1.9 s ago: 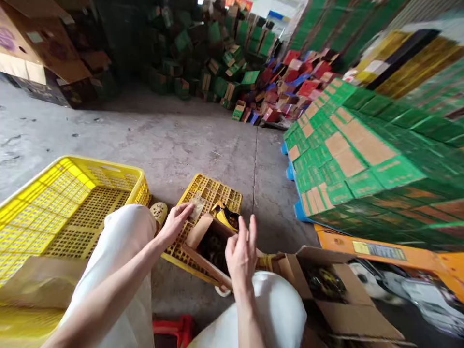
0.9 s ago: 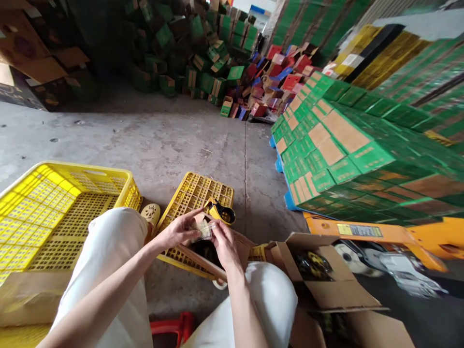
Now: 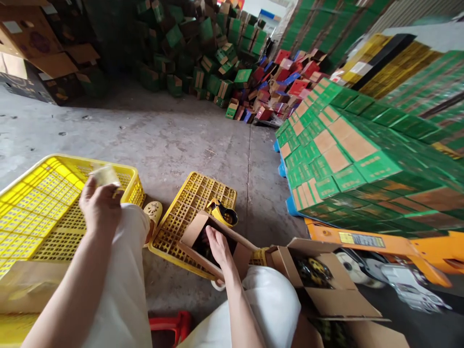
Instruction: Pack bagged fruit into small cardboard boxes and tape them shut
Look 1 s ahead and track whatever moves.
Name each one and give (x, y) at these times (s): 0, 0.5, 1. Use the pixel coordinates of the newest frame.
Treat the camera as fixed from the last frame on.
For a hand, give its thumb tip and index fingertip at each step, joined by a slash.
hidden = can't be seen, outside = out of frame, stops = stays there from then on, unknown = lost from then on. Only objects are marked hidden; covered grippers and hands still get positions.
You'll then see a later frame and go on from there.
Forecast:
small cardboard box of bagged fruit: (214, 249) (205, 259) (205, 278)
left hand: (115, 184)/(97, 176) (41, 225)/(49, 216) (182, 240)/(182, 236)
right hand: (205, 227)/(207, 241) (195, 242)/(202, 250) (200, 256)/(206, 263)

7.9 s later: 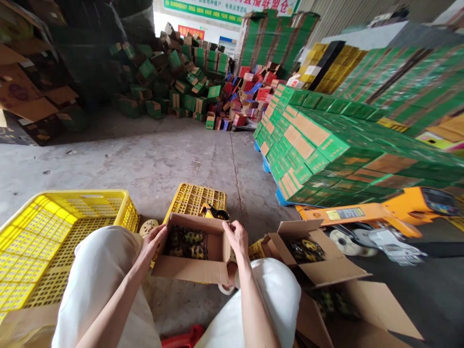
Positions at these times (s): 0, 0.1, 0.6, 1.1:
left hand: (167, 226)/(167, 226) (170, 230)/(170, 229) (169, 239)/(169, 231) unknown
right hand: (224, 222)/(229, 230) (220, 224)/(222, 229) (224, 234)/(219, 226) (223, 233)/(217, 228)

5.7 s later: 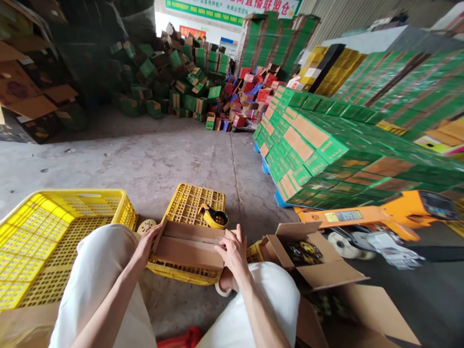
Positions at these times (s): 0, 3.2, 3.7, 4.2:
small cardboard box of bagged fruit: (190, 245) (187, 247) (196, 241) (200, 233)
right hand: (218, 246)/(218, 246) (219, 241)/(220, 227) (225, 244)/(225, 245) (226, 235)/(225, 234)

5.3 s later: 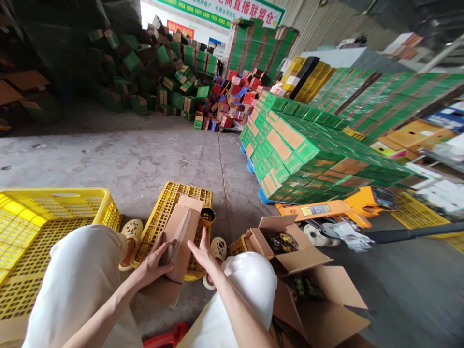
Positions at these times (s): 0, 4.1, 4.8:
left hand: (170, 265)/(174, 240) (147, 226)/(149, 227) (156, 230)/(150, 228)
right hand: (188, 242)/(201, 227) (208, 232)/(201, 226) (209, 246)/(211, 223)

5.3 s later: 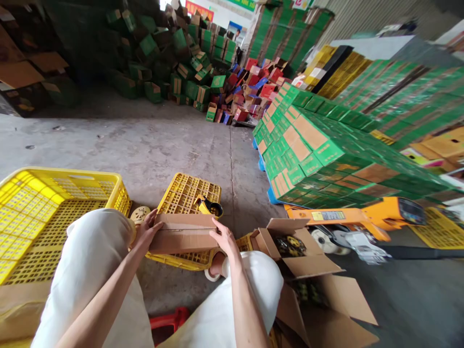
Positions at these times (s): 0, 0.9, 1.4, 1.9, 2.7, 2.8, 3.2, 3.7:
left hand: (164, 221)/(159, 211) (164, 223)/(160, 219) (158, 215)/(152, 209) (157, 212)/(158, 208) (163, 222)/(160, 214) (163, 222)/(160, 214) (162, 223)/(159, 215) (164, 223)/(164, 221)
right hand: (211, 232)/(210, 219) (214, 227)/(211, 233) (228, 220)/(220, 219) (218, 223)/(219, 214) (209, 230)/(213, 217) (210, 230)/(213, 217) (210, 229)/(212, 221) (210, 225)/(213, 222)

